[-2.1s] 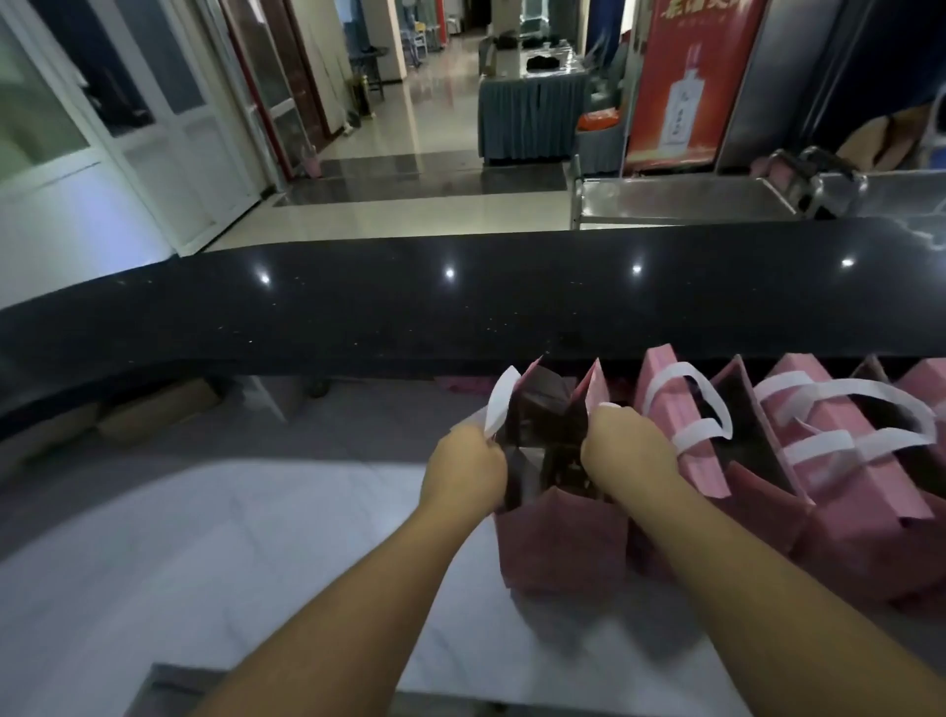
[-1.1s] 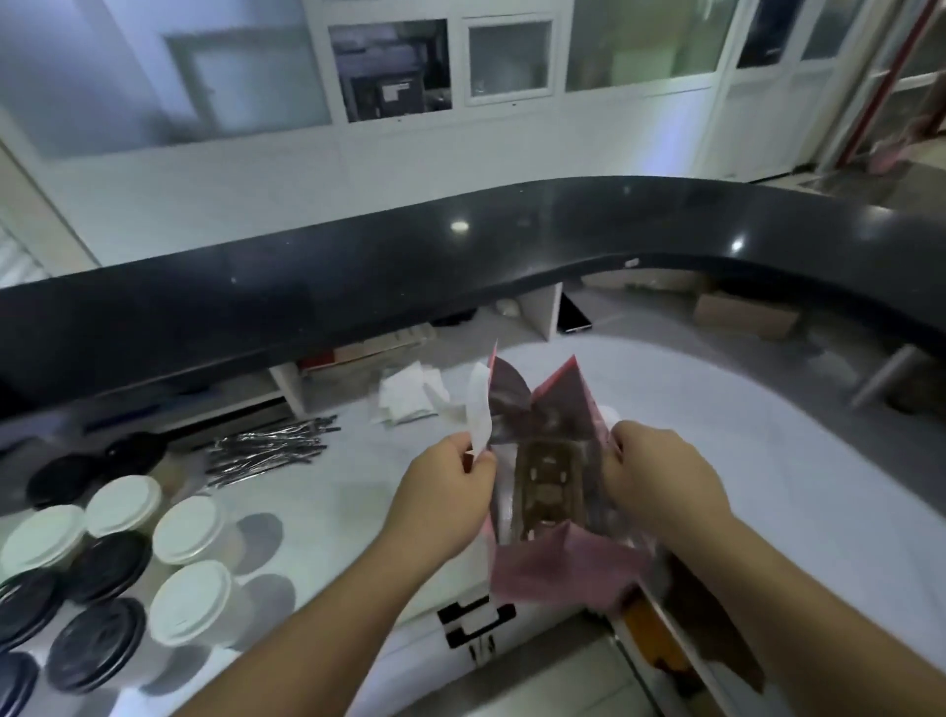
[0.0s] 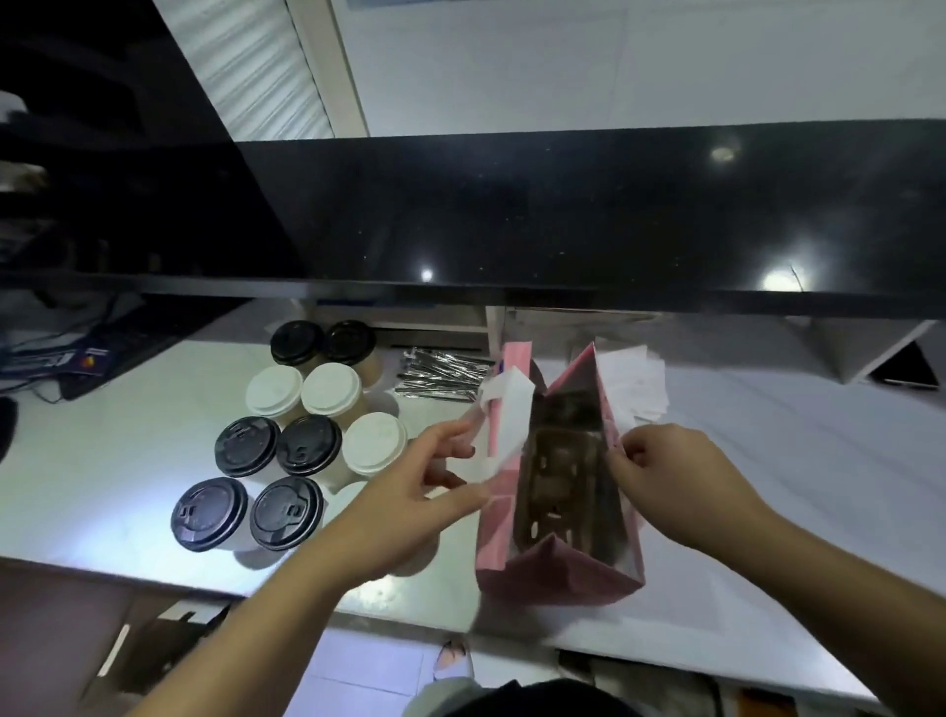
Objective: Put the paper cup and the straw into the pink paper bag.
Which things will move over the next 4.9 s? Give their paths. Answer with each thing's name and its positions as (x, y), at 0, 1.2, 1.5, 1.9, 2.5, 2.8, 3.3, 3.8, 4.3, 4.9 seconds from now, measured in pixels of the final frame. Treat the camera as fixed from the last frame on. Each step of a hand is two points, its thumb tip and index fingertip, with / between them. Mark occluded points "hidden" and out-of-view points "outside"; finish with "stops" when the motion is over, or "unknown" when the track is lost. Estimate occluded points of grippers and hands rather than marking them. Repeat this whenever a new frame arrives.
pink bag with white handles: (559, 488) (570, 517) (584, 503) (587, 502) (577, 496) (564, 499) (557, 483) (559, 481) (572, 502) (560, 490)
paper cup with white lid: (377, 446) (594, 417) (589, 450) (599, 450) (578, 448) (569, 447) stops
paper cup with white lid: (352, 510) (352, 510) (352, 510) (352, 510) (352, 510) (352, 510) (366, 517) (394, 381) (586, 462) (581, 530)
left hand: (489, 489)/(483, 425) (587, 459)/(617, 354) (582, 470)/(597, 415) (585, 457)/(600, 408) (574, 477)/(586, 421) (620, 408)/(648, 399) (367, 548)/(380, 469) (388, 435)/(394, 324) (579, 501)/(614, 407) (552, 543)/(595, 497)
right hand: (608, 446)/(627, 489) (622, 448)/(659, 507) (641, 449)/(670, 499) (656, 457)/(673, 500) (651, 463)/(660, 500) (640, 448)/(655, 496) (613, 448)/(637, 500) (612, 447)/(635, 499) (636, 448)/(654, 501) (652, 459)/(671, 500)

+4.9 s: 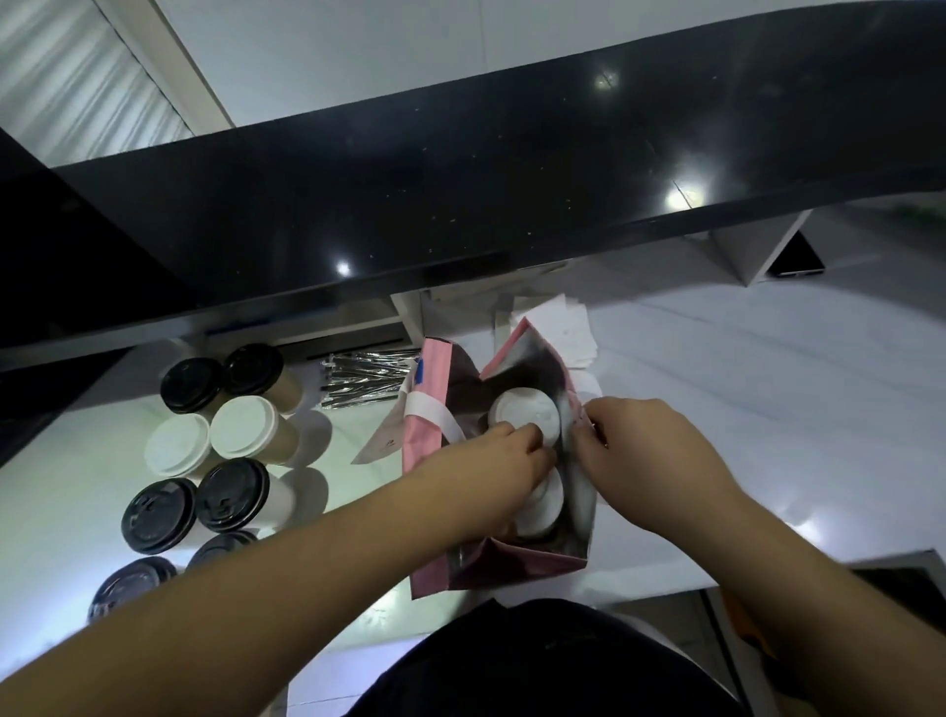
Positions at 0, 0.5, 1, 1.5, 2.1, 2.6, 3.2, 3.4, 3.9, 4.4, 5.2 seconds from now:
pink bag with white handles: (500, 473) (497, 470) (493, 458) (501, 445) (500, 437) (502, 433) (505, 430) (502, 430) (504, 435) (500, 431) (509, 449)
paper cup with white lid: (534, 503) (522, 507) (523, 515) (496, 483) stops
wrapped black straw: hidden hidden hidden hidden hidden hidden (399, 408) (401, 417) (387, 412) (348, 313) (556, 425)
left hand: (509, 524)/(541, 464) (504, 506)/(545, 457) (516, 496)/(546, 472) (358, 353)/(367, 351) (363, 404)/(379, 390) (368, 408)/(380, 398) (386, 401)/(387, 402) (389, 409)/(386, 405) (391, 427)/(399, 412) (360, 301)/(361, 285) (530, 368)/(538, 336)
right hand: (582, 417)/(608, 453) (582, 412)/(608, 450) (578, 417)/(597, 450) (579, 390)/(606, 442) (568, 396)/(600, 437) (570, 398)/(598, 434) (570, 401)/(596, 437) (563, 399)/(591, 436) (564, 403)/(589, 441) (560, 390)/(583, 440) (593, 400)/(612, 438)

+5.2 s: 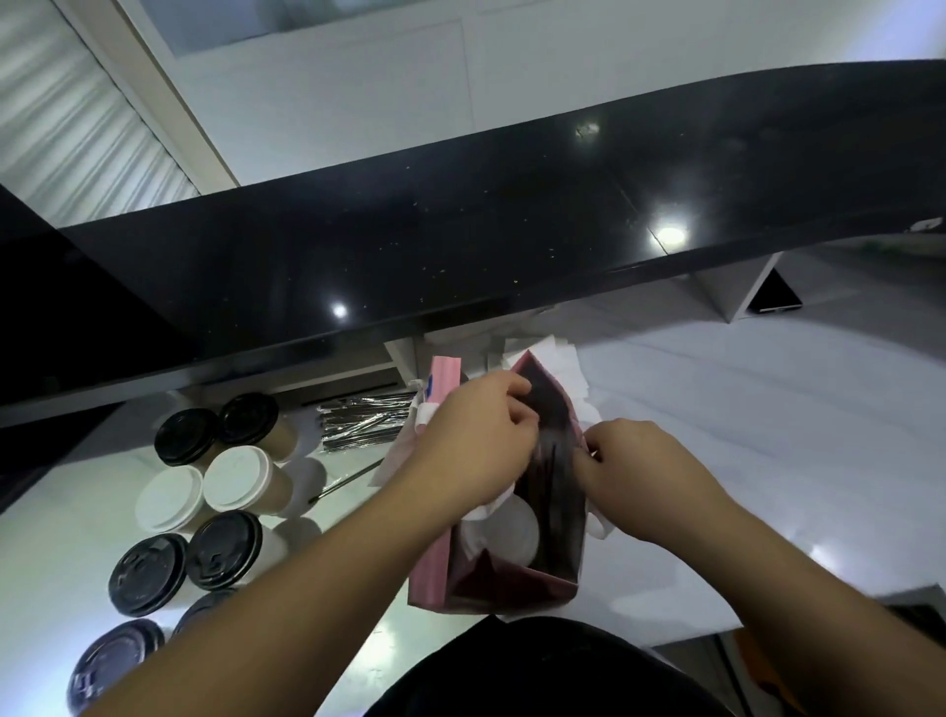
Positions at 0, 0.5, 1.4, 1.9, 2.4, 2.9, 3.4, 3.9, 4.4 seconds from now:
pink bag with white handles: (503, 495) (485, 492) (467, 494) (469, 487) (464, 465) (463, 457) (460, 461) (463, 475) (449, 480)
white paper napkin: (554, 362) (554, 362) (554, 362) (554, 362) (554, 362) (532, 374) (552, 352) (466, 411) (438, 478)
left hand: (519, 414)/(527, 382) (468, 539)/(398, 502) (376, 429)/(375, 449) (381, 408)/(394, 406) (380, 410)/(397, 405) (385, 404)/(399, 401) (377, 387)/(394, 382) (382, 381)/(401, 379) (380, 388)/(400, 387)
right hand: (583, 444)/(604, 481) (525, 403)/(532, 360) (568, 409)/(559, 421) (581, 419)/(567, 436) (519, 381)/(520, 360) (532, 361)/(537, 370) (574, 326)/(573, 344) (478, 364)/(470, 368) (461, 479)/(442, 470)

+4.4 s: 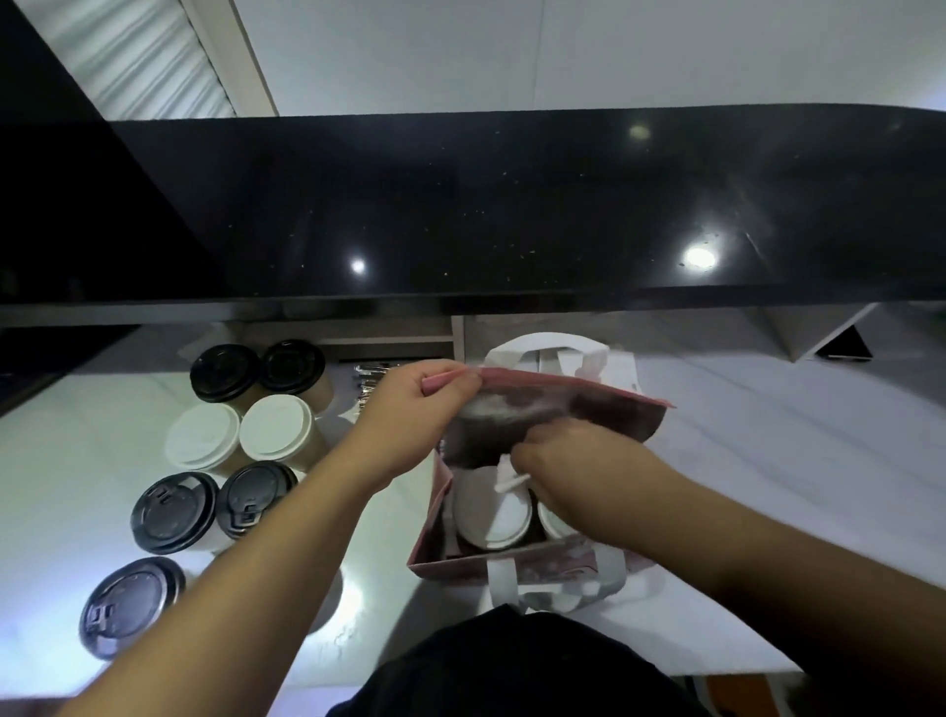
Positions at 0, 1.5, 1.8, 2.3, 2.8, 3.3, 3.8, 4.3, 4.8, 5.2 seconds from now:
pink bag with white handles: (532, 480) (547, 511) (552, 507) (548, 505) (545, 504) (545, 505) (543, 505) (551, 513) (546, 511) (544, 503)
left hand: (471, 368)/(491, 371) (451, 523)/(472, 479) (459, 502)/(430, 437) (450, 471)/(463, 446) (448, 487)/(466, 480) (456, 470)/(495, 460) (491, 466)/(482, 472) (556, 452)/(564, 447) (532, 467)/(546, 457) (434, 459)/(451, 444)
right hand: (535, 479)/(516, 466) (635, 496)/(615, 478) (642, 482)/(666, 414) (641, 483)/(643, 439) (641, 501)/(637, 475) (626, 477)/(614, 450) (597, 457)/(584, 449) (599, 470)/(599, 457) (631, 480)/(620, 464) (653, 476)/(642, 455)

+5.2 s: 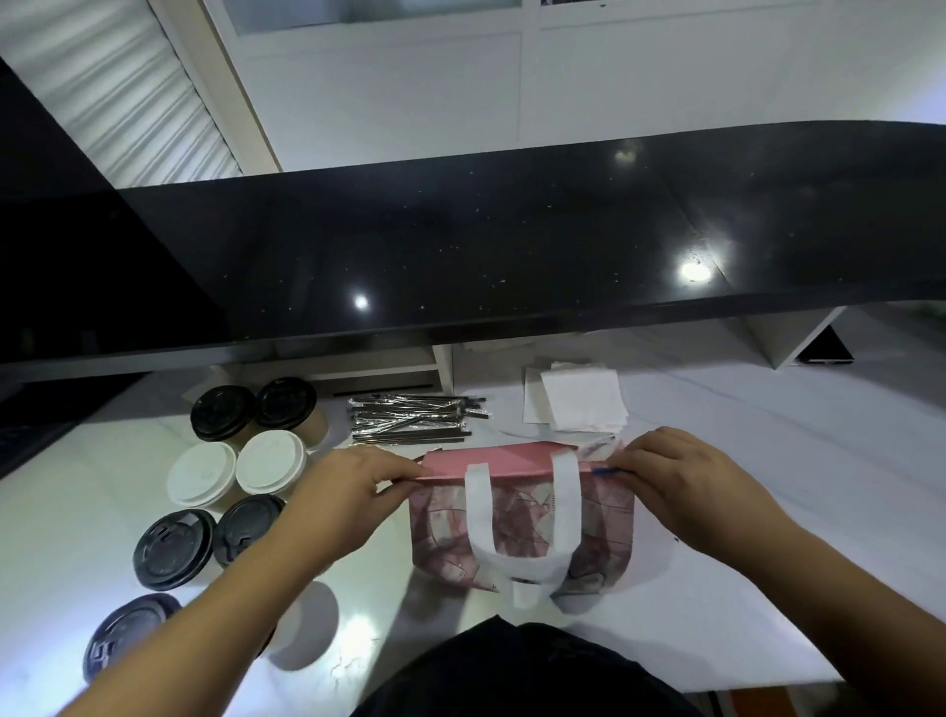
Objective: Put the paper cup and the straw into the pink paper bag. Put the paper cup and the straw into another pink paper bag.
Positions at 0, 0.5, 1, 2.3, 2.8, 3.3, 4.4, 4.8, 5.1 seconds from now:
pink bag with white handles: (522, 520) (518, 517) (545, 509) (341, 206) (315, 194) stops
left hand: (414, 483)/(430, 467) (422, 471)/(434, 465) (379, 435)/(388, 421) (244, 222)/(261, 208) (220, 241)/(222, 224) (376, 319)/(373, 285) unknown
right hand: (624, 488)/(612, 468) (579, 509)/(573, 444) (565, 438)/(552, 436) (265, 62)/(270, 69) (238, 81)/(265, 62) (437, 305)/(477, 266) unknown

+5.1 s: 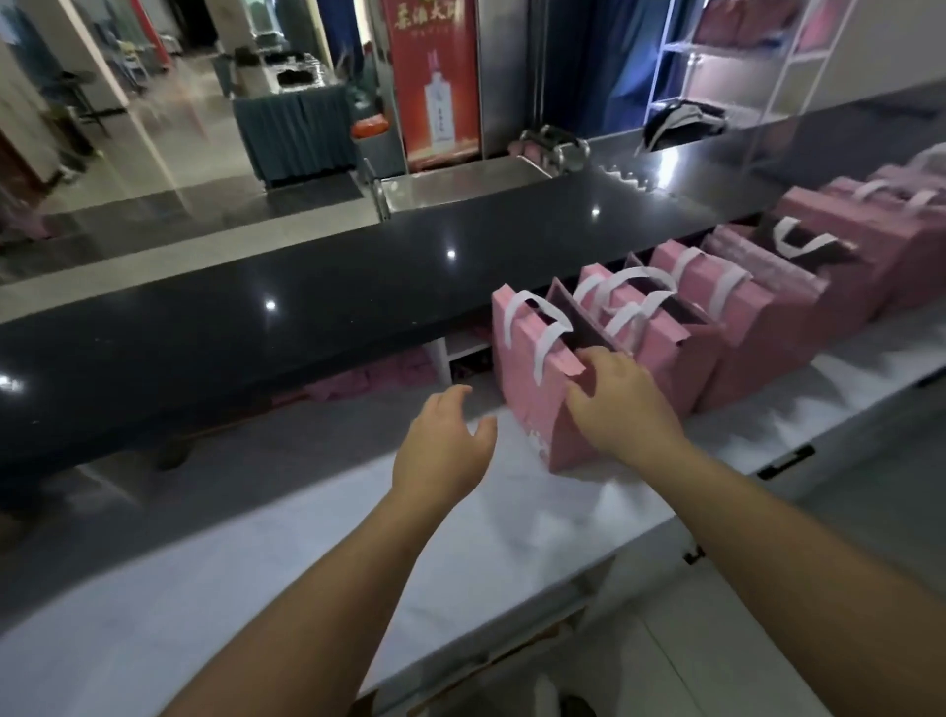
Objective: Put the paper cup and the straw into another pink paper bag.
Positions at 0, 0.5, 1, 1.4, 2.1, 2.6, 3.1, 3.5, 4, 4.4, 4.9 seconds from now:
pink bag with white handles: (550, 370) (567, 382) (550, 383) (514, 408) outside outside hidden hidden hidden hidden hidden
left hand: (487, 412)/(466, 384) (575, 330)/(536, 324) (510, 341)/(511, 343) (457, 377)/(465, 387) outside unknown
right hand: (574, 386)/(584, 362) (604, 310)/(609, 309) (582, 336)/(581, 326) (555, 347)/(549, 341) outside outside unknown

